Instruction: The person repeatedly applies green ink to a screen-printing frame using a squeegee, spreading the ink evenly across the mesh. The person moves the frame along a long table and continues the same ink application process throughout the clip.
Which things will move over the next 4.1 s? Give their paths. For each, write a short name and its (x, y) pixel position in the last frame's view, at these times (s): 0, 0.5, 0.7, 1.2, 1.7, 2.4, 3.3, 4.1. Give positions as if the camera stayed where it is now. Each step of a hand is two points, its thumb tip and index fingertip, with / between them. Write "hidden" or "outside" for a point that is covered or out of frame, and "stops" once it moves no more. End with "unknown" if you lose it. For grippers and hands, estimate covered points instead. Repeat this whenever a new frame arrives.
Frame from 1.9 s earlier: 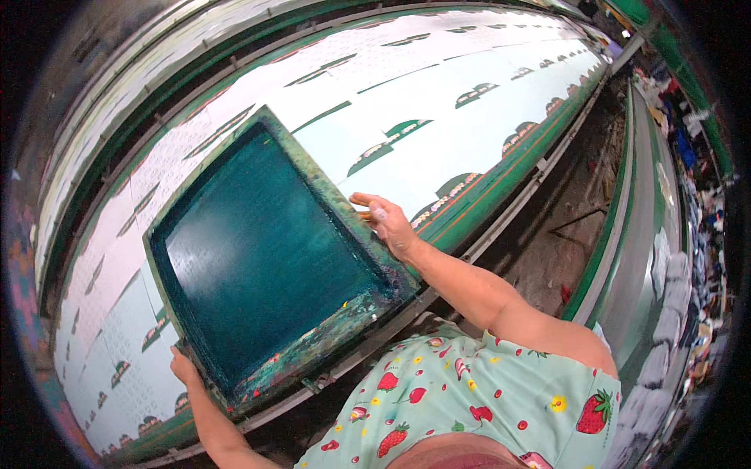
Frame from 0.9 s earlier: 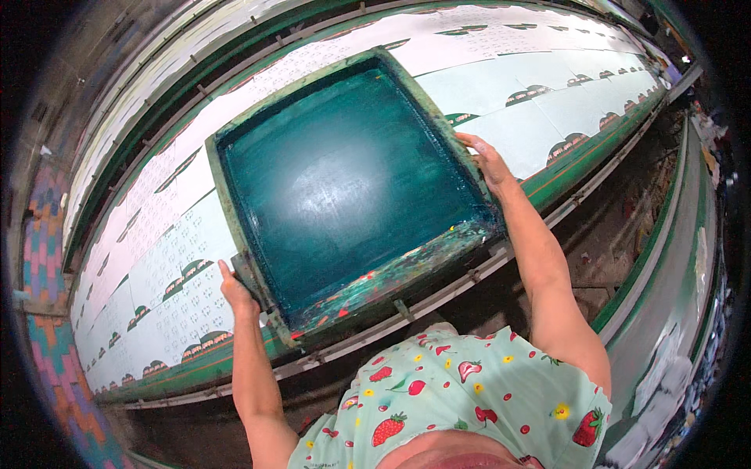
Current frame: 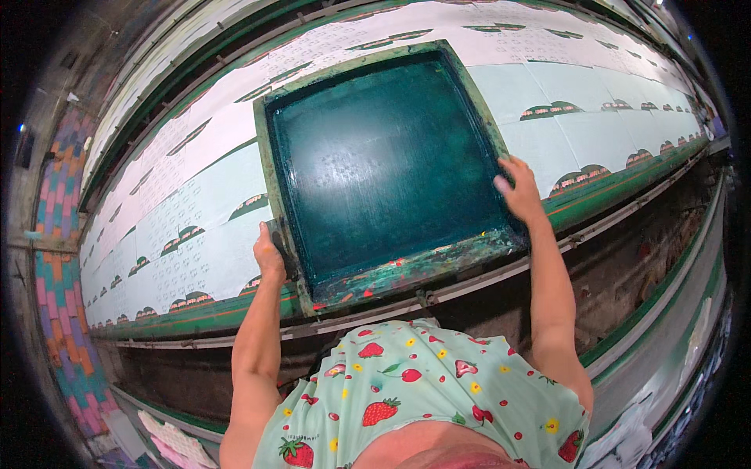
green screen-printing frame: (385, 170) (389, 178) (383, 172) (371, 176) (382, 182) (386, 176) (384, 186) (395, 173)
long paint-stained squeegee: (413, 269) (413, 267) (413, 249) (410, 264) (383, 160) (360, 90) (387, 158) (421, 261)
left hand: (260, 224)/(280, 228) (273, 217)/(291, 234) (280, 212)/(293, 226) (284, 212)/(291, 220) (280, 219)/(287, 227) (274, 233)/(280, 241) (274, 225)/(282, 233) (272, 215)/(277, 221)
right hand: (498, 181)/(502, 160) (436, 273)/(416, 261) (433, 253)/(412, 244) (434, 265)/(407, 254) (396, 165)/(377, 154) (370, 91)/(354, 86) (392, 160)/(379, 155) (413, 282)/(409, 256)

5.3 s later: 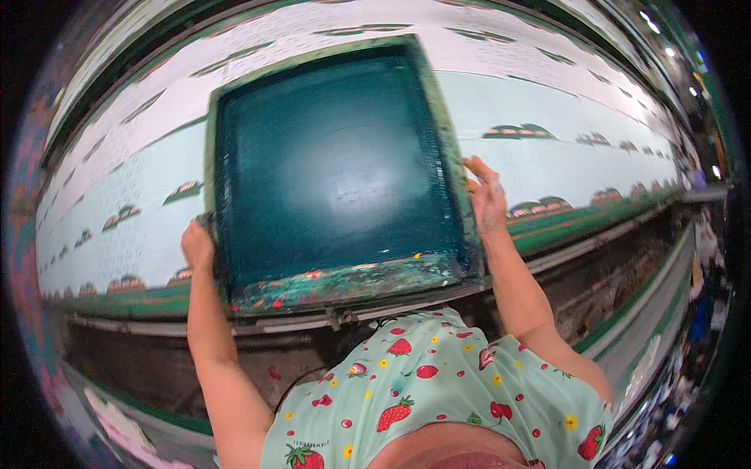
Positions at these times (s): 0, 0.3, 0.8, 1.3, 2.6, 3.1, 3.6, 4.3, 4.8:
green screen-printing frame: (334, 170) (344, 166) (472, 143) (547, 141) (551, 150) (563, 155) (568, 159) (559, 157) (554, 151)
long paint-stained squeegee: (347, 281) (350, 277) (477, 235) (557, 222) (588, 219) (582, 207) (585, 216) (549, 107) (538, 82)
left hand: (193, 218)/(198, 228) (181, 216)/(189, 230) (252, 153)/(290, 171) (428, 145)/(437, 164) (491, 157)/(486, 177) (508, 150)/(489, 168) (512, 151)/(493, 161) (504, 165)/(490, 174) (504, 170)/(493, 181)
right hand: (493, 174)/(473, 158) (496, 154)/(471, 137) (582, 136)/(562, 121) (605, 150)/(594, 142) (597, 231)/(597, 217) (589, 208)/(581, 202) (592, 216)/(585, 208) (550, 111)/(542, 101) (543, 88)/(534, 77)

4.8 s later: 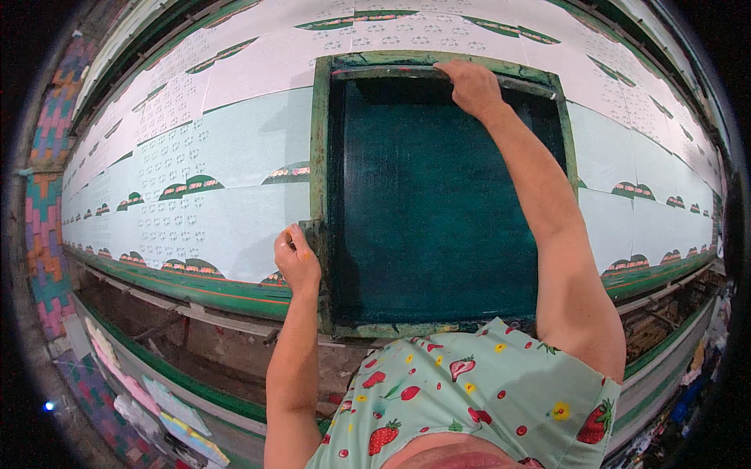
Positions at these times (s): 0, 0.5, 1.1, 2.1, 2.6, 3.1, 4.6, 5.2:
green screen-printing frame: (444, 191) (443, 197) (449, 204) (438, 176) (468, 201) (475, 195) (657, 217) (628, 208)
long paint-stained squeegee: (446, 74) (453, 80) (458, 235) (442, 284) (456, 310) (461, 318) (653, 286) (649, 286)
left hand: (293, 225)/(296, 230) (293, 224)/(296, 230) (295, 210)/(297, 206) (281, 208)/(279, 215) (278, 214)/(277, 223) (273, 203)/(273, 212) (601, 212)/(592, 211) (598, 214)/(585, 219)
right hand: (457, 83)/(438, 67) (457, 86)/(445, 73) (462, 236)/(448, 221) (530, 282)/(537, 265) (569, 241)/(572, 219) (599, 240)/(585, 218) (687, 236)/(680, 223) (659, 280)/(663, 271)

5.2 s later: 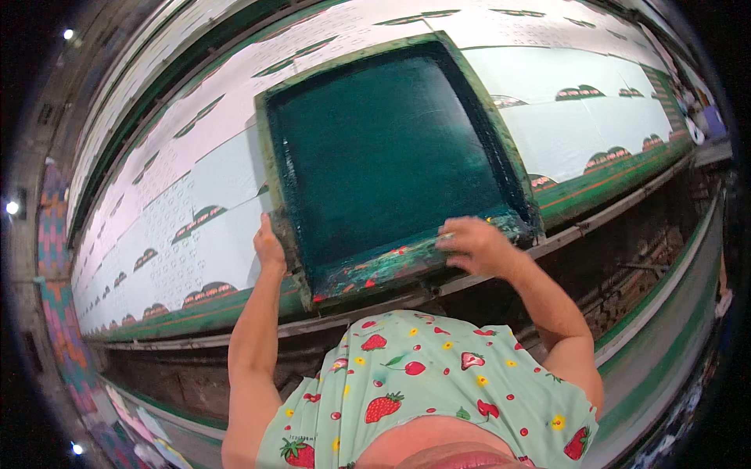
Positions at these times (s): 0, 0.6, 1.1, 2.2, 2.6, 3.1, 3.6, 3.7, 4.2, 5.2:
long paint-stained squeegee: (417, 259) (413, 237) (409, 238) (351, 76) (353, 75) (366, 91) (403, 195) (407, 213) (419, 247) (424, 249)
left hand: (263, 215)/(280, 222) (273, 198)/(285, 211) (277, 197)/(283, 205) (271, 219)/(274, 225) (269, 222)/(272, 226) (271, 220)/(277, 230) (272, 204)/(279, 210) (273, 203)/(279, 209) (267, 202)/(269, 206) (261, 219)/(265, 230)
right hand: (460, 240)/(451, 223) (435, 236)/(416, 228) (428, 229)/(405, 222) (368, 74)/(349, 71) (369, 73)/(352, 69) (375, 92)/(363, 88) (418, 195)/(402, 187) (424, 214)/(406, 206) (412, 266)/(407, 240) (534, 148)/(521, 139)

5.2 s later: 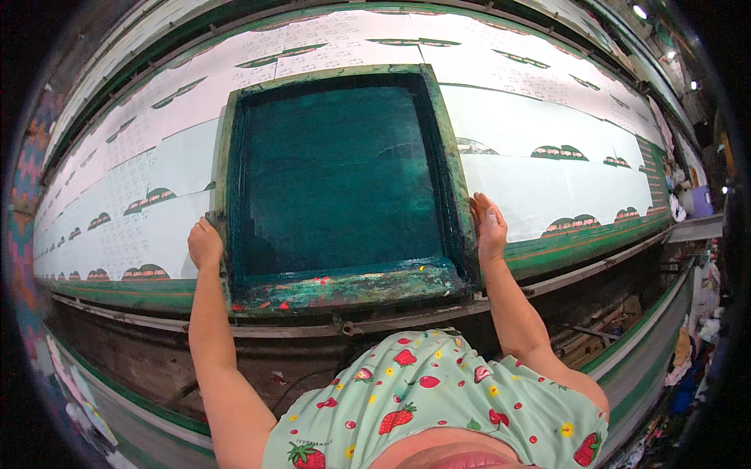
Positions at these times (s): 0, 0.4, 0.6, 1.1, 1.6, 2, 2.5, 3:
green screen-printing frame: (340, 188) (350, 188) (373, 183) (506, 165) (576, 172) (590, 174) (562, 174) (572, 180)
long paint-stained squeegee: (346, 287) (350, 294) (372, 288) (523, 250) (590, 242) (601, 241) (592, 245) (595, 235)
left hand: (201, 217)/(204, 228) (194, 219)/(197, 230) (195, 206)/(211, 221) (294, 150)/(319, 165) (472, 167)/(484, 184) (508, 176)/(514, 187) (503, 177)/(506, 193) (515, 171)/(501, 189)
right hand: (490, 206)/(479, 193) (505, 198)/(478, 177) (525, 188)/(497, 168) (605, 172)/(585, 159) (629, 188)/(618, 179) (636, 192)/(625, 183) (616, 225)/(617, 212) (601, 239)/(595, 231)

